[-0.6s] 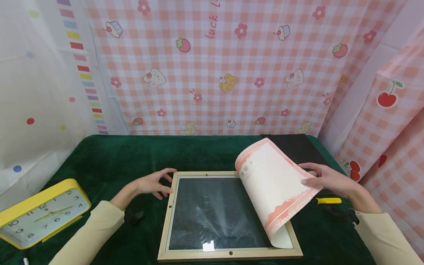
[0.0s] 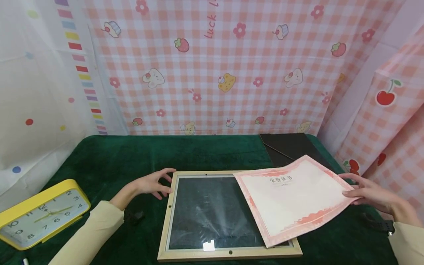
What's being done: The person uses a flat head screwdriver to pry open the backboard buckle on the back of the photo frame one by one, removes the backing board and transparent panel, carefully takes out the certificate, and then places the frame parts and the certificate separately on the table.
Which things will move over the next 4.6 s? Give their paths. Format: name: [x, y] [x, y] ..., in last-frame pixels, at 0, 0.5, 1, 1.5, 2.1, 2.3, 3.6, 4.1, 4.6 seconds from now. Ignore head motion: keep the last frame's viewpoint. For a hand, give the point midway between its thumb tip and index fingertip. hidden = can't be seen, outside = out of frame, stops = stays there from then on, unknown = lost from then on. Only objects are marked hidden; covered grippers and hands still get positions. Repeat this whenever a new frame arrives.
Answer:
pink-bordered paper certificate: [293, 197] [281, 166] [247, 142] [223, 146] [218, 149] [218, 149] [219, 152] stops
right hand: [332, 180] [323, 171] [285, 151] [259, 148] [252, 149] [251, 150] [252, 153] [237, 163] [203, 225]

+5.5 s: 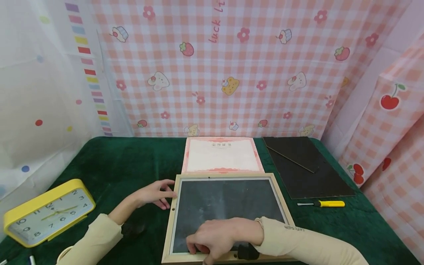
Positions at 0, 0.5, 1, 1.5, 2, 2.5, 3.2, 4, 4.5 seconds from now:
transparent plastic panel: [230, 212] [229, 211] [229, 211] [228, 208] [228, 208] [229, 204] [243, 195] [300, 180] [311, 184]
left hand: [177, 185] [179, 179] [180, 178] [180, 175] [179, 174] [179, 177] [179, 180] stops
right hand: [198, 253] [198, 252] [198, 253] [179, 239] [175, 237] [178, 227] [215, 193] [328, 153] [378, 140]

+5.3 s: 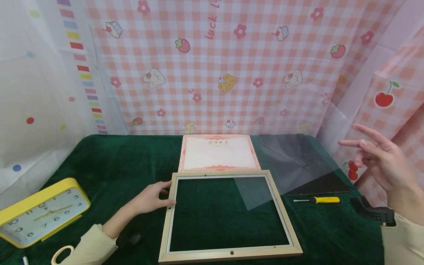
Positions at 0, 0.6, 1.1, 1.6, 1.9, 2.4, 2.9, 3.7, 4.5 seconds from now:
transparent plastic panel: [291, 151] [253, 148] [204, 153] [170, 152] [162, 155] [151, 155] [143, 154] [142, 154] hidden
left hand: [177, 189] [173, 226] [172, 231] stops
right hand: [347, 134] [290, 141] [248, 141] [212, 145] [202, 148] [189, 154] [183, 156] [180, 157] unknown

